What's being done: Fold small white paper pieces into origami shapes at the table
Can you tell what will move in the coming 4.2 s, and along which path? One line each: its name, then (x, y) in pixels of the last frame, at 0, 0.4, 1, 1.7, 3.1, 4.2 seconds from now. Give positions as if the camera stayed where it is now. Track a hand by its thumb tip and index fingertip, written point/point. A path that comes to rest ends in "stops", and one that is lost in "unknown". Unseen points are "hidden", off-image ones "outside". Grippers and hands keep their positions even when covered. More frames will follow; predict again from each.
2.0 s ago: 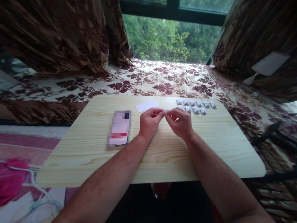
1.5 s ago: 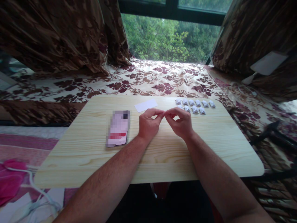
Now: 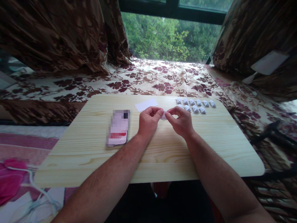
left hand: (165, 111)/(163, 111) (164, 111)/(160, 108) (164, 111)/(160, 109) (163, 110)/(161, 111) (163, 109)/(161, 107) (168, 113)/(164, 117)
right hand: (167, 114)/(168, 115) (165, 114)/(167, 111) (165, 114)/(166, 115) (175, 112)/(173, 108) (190, 142)/(184, 140) (168, 109)/(170, 110)

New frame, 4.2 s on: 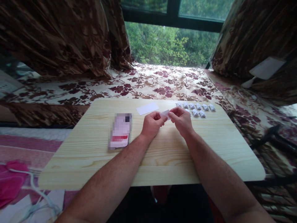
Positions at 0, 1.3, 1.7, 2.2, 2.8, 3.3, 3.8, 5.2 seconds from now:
left hand: (168, 117)/(164, 120) (168, 118)/(164, 124) (169, 117)/(163, 123) (168, 118)/(163, 124) (168, 118)/(163, 124) (162, 114)/(159, 116) (163, 117)/(162, 115) (163, 114)/(163, 117)
right hand: (168, 113)/(170, 114) (168, 114)/(170, 120) (166, 115)/(169, 119) (167, 115)/(169, 120) (167, 115)/(169, 119) (168, 114)/(170, 114) (166, 115)/(168, 115) (165, 117)/(167, 118)

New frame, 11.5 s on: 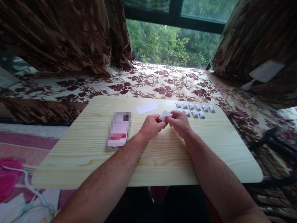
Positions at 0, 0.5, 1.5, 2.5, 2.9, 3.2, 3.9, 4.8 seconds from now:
small white folded paper: (165, 115) (165, 114) (166, 113) (167, 113) (167, 113) (166, 112) (168, 117) (160, 118)
left hand: (168, 123)/(165, 126) (166, 120)/(161, 123) (164, 118)/(161, 121) (166, 120)/(163, 123) (166, 120)/(163, 123) (166, 118)/(163, 121) (164, 120)/(162, 122) (160, 112)/(159, 111)
right hand: (166, 118)/(168, 120) (166, 118)/(168, 119) (165, 118)/(168, 120) (167, 117)/(169, 120) (168, 116)/(169, 119) (167, 116)/(169, 120) (167, 114)/(168, 114) (165, 118)/(164, 113)

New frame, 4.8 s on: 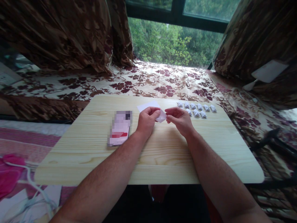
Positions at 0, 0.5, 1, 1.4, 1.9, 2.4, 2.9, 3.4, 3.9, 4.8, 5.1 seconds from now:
small white folded paper: (161, 116) (161, 117) (161, 117) (160, 117) (160, 119) (162, 119) (165, 121) stops
left hand: (162, 111)/(160, 110) (161, 111)/(159, 110) (162, 112)/(160, 111) (162, 112)/(160, 111) (162, 113)/(160, 112) (164, 114)/(163, 113) (167, 118)/(164, 115) (167, 119)/(164, 115) (167, 119)/(165, 116) (167, 116)/(165, 116) (166, 115)/(163, 116)
right hand: (167, 117)/(166, 112) (166, 118)/(165, 112) (167, 117)/(165, 113) (167, 117)/(166, 114) (167, 118)/(165, 115) (167, 121)/(166, 118) (167, 117)/(168, 117) (166, 116)/(168, 117) (166, 116)/(168, 116) (166, 116)/(168, 115) (165, 116)/(167, 118)

